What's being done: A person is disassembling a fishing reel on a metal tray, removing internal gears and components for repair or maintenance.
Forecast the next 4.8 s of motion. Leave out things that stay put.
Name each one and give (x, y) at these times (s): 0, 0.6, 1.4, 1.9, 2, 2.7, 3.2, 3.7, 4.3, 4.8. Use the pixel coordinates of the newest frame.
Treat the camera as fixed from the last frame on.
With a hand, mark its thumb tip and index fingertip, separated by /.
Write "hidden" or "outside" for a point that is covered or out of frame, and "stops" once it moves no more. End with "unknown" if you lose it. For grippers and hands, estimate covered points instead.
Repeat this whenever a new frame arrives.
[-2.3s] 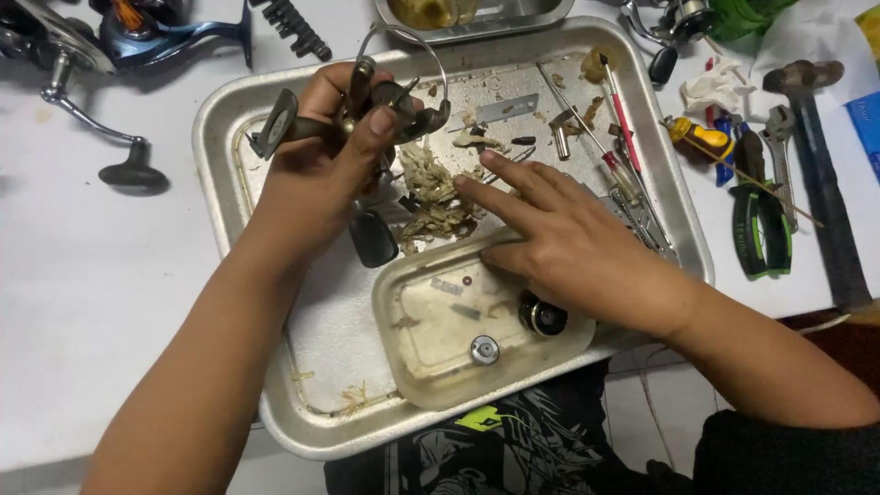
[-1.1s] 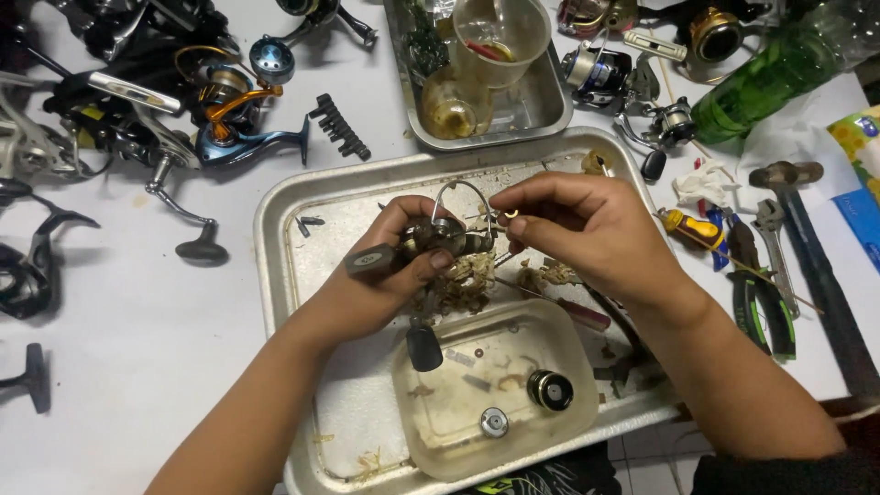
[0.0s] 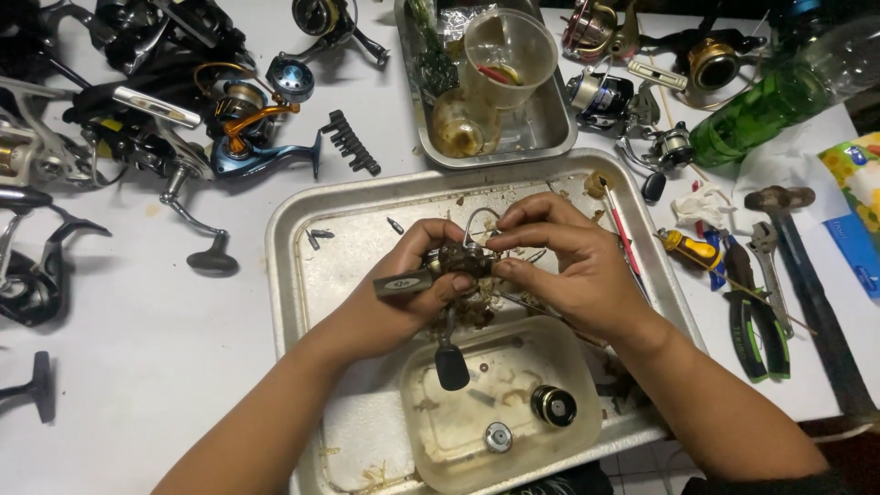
left hand: (468, 281)/(463, 248) (473, 292)/(471, 255) stops
right hand: (498, 269)/(490, 245) (490, 283)/(486, 252) (490, 274)/(498, 262) (487, 282)/(493, 264) (488, 277)/(500, 268) (487, 281)/(499, 265) stops

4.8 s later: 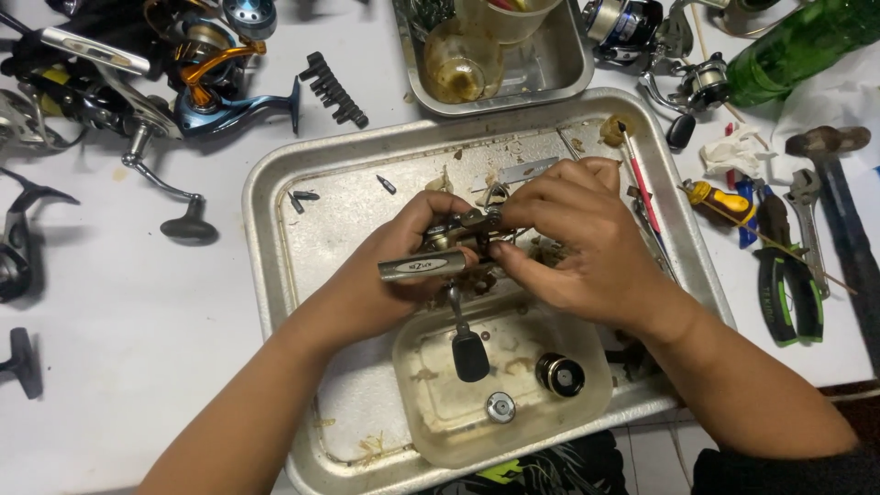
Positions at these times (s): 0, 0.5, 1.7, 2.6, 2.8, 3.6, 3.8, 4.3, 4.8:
bronze spinning fishing reel with black handle knob: (459, 237) (459, 236) (460, 242) (367, 169) (355, 162) (342, 152) (334, 137) (358, 111) (373, 122)
left hand: (474, 261)/(472, 218) (474, 259)/(472, 220) (476, 278)/(473, 223) (409, 176)/(384, 128) (386, 166)/(377, 138) (317, 149)/(341, 111) (301, 148)/(332, 96) (300, 97)/(359, 64) (324, 95)/(381, 94)
right hand: (497, 249)/(498, 225) (488, 247)/(500, 230) (488, 244)/(504, 228) (634, 197)/(650, 141) (712, 183)/(720, 142) outside (877, 260)/outside (694, 273)/(688, 267) (722, 195)/(708, 197)

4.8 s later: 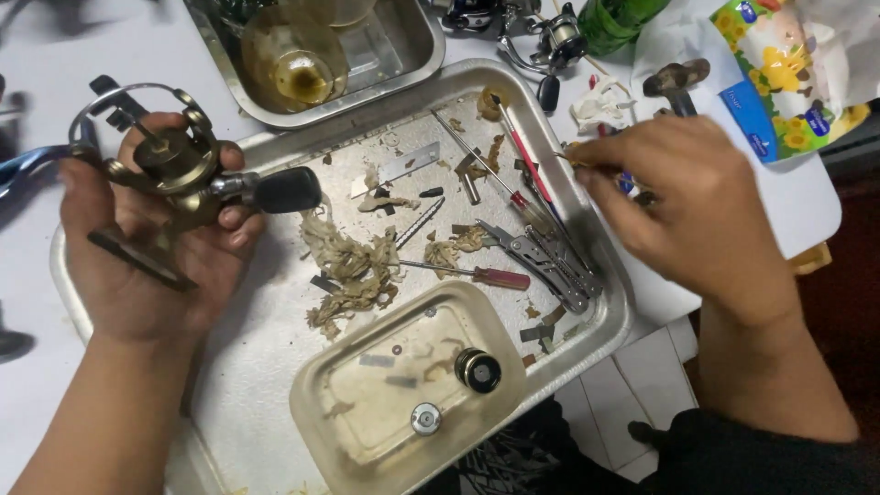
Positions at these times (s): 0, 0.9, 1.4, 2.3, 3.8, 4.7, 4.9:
bronze spinning fishing reel with black handle knob: (176, 172) (176, 178) (188, 183) (272, 203) (283, 203) (280, 218) (280, 212)
small flat metal wrench: hidden hidden hidden (533, 133) (317, 212) (340, 192) (331, 208)
left hand: (74, 163)/(182, 130) (186, 184)/(191, 144) (222, 190)/(202, 147) (311, 221)/(286, 160) (311, 239)/(268, 144) (315, 234)/(300, 170) (308, 236)/(285, 155)
right hand: (588, 169)/(576, 172) (527, 318)/(516, 260) (580, 206)/(573, 197) (560, 161)/(538, 148) (362, 255)/(306, 217) (394, 193)/(322, 191) (402, 229)/(327, 210)

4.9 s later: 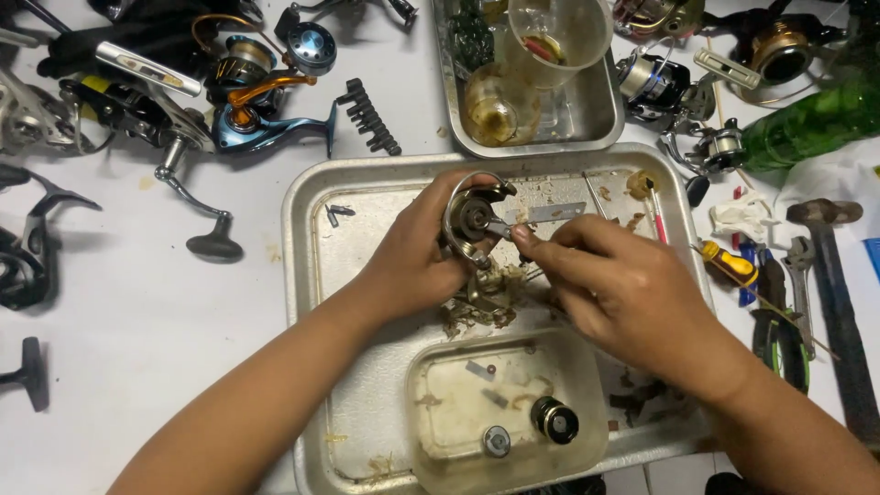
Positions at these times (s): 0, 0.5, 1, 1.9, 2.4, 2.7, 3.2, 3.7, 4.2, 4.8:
bronze spinning fishing reel with black handle knob: (473, 226) (470, 222) (486, 247) (480, 236) (481, 237) (475, 232) (481, 238) (478, 234) (487, 251) (477, 234)
small flat metal wrench: (514, 235) (501, 250) (532, 244) (518, 258) (517, 261) (510, 282) (530, 254) (514, 271) (530, 256) (517, 257)
left hand: (487, 251)/(495, 184) (478, 252)/(479, 173) (503, 270)/(514, 219) (479, 269)/(504, 194) (480, 269)/(504, 196) (477, 258)/(489, 186) (496, 266)/(504, 195) (489, 265)/(491, 188) (487, 279)/(513, 215) (481, 265)/(493, 191)
right hand: (562, 270)/(516, 236) (516, 298)/(498, 251) (574, 276)/(535, 244) (543, 302)/(523, 255) (537, 310)/(519, 258) (526, 335)/(503, 259) (575, 290)/(532, 250) (533, 316)/(514, 256) (581, 291)/(527, 249) (544, 304)/(519, 255)

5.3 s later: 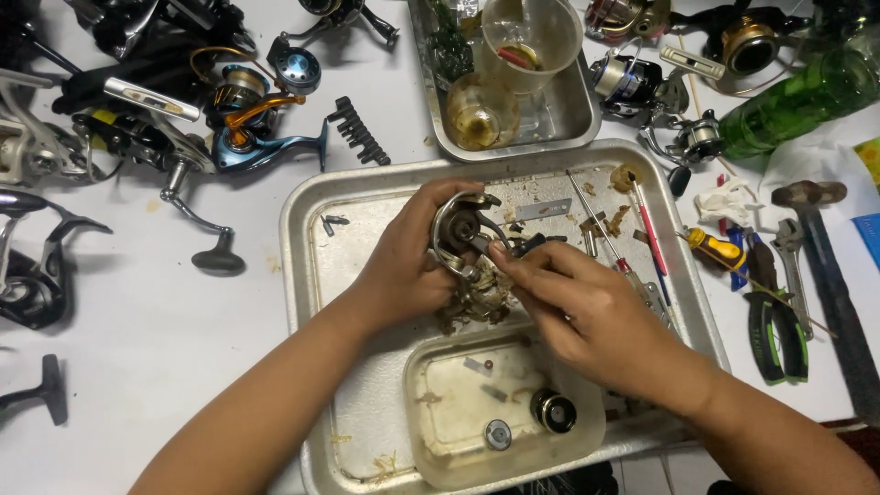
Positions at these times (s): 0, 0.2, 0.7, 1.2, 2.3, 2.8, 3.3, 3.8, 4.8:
bronze spinning fishing reel with black handle knob: (462, 237) (470, 243) (467, 238) (460, 230) (472, 240) (464, 235) (482, 257) (480, 251) (475, 255)
small flat metal wrench: (495, 253) (508, 246) (514, 245) (493, 261) (520, 246) (497, 253) (531, 250) (531, 247) (519, 265)
left hand: (474, 264)/(478, 190) (486, 271)/(493, 210) (478, 266)/(486, 196) (456, 260)/(468, 186) (471, 273)/(494, 206) (465, 268)/(477, 193) (492, 283)/(508, 232) (499, 278)/(507, 214) (465, 284)/(496, 224)
right hand: (529, 295)/(493, 253) (562, 275)/(508, 240) (562, 280)/(520, 243) (509, 302)/(490, 248) (579, 271)/(523, 247) (531, 302)/(495, 254) (563, 279)/(521, 252) (578, 272)/(528, 247) (558, 300)/(508, 262)

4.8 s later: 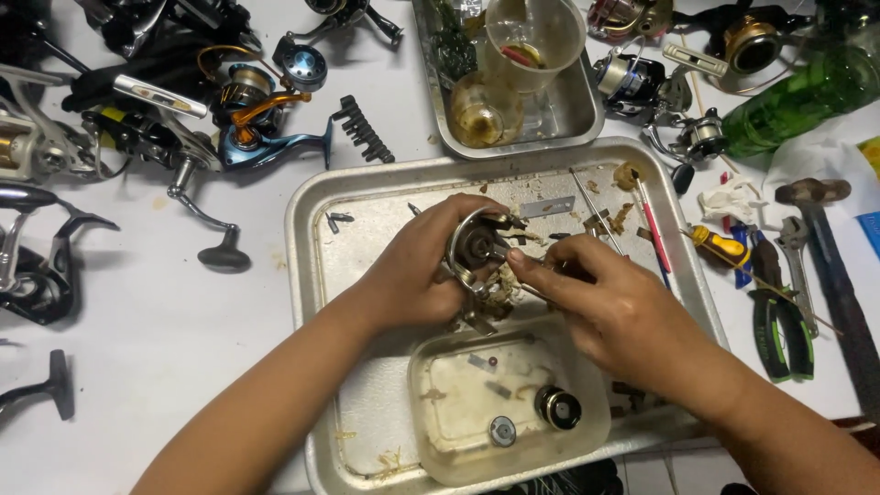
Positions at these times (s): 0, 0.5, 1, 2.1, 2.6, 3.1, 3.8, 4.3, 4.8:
bronze spinning fishing reel with black handle knob: (478, 250) (481, 241) (478, 242) (479, 241) (482, 250) (475, 227) (474, 209) (483, 223) (469, 214)
small flat metal wrench: (523, 261) (527, 248) (509, 253) (508, 260) (513, 261) (525, 241) (562, 242) (563, 255) (558, 289)
left hand: (469, 280)/(499, 220) (474, 274)/(501, 202) (476, 273)/(496, 204) (481, 271)/(494, 197) (479, 279)/(499, 211) (474, 259)/(494, 188) (497, 265)/(463, 145) (507, 250)/(436, 160) (485, 300)/(395, 138)
right hand: (561, 295)/(512, 257) (581, 282)/(531, 251) (554, 294)/(506, 255) (543, 306)/(505, 260) (558, 298)/(511, 262) (565, 278)/(526, 239) (542, 268)/(540, 243) (551, 258)/(549, 246) (530, 296)/(530, 281)

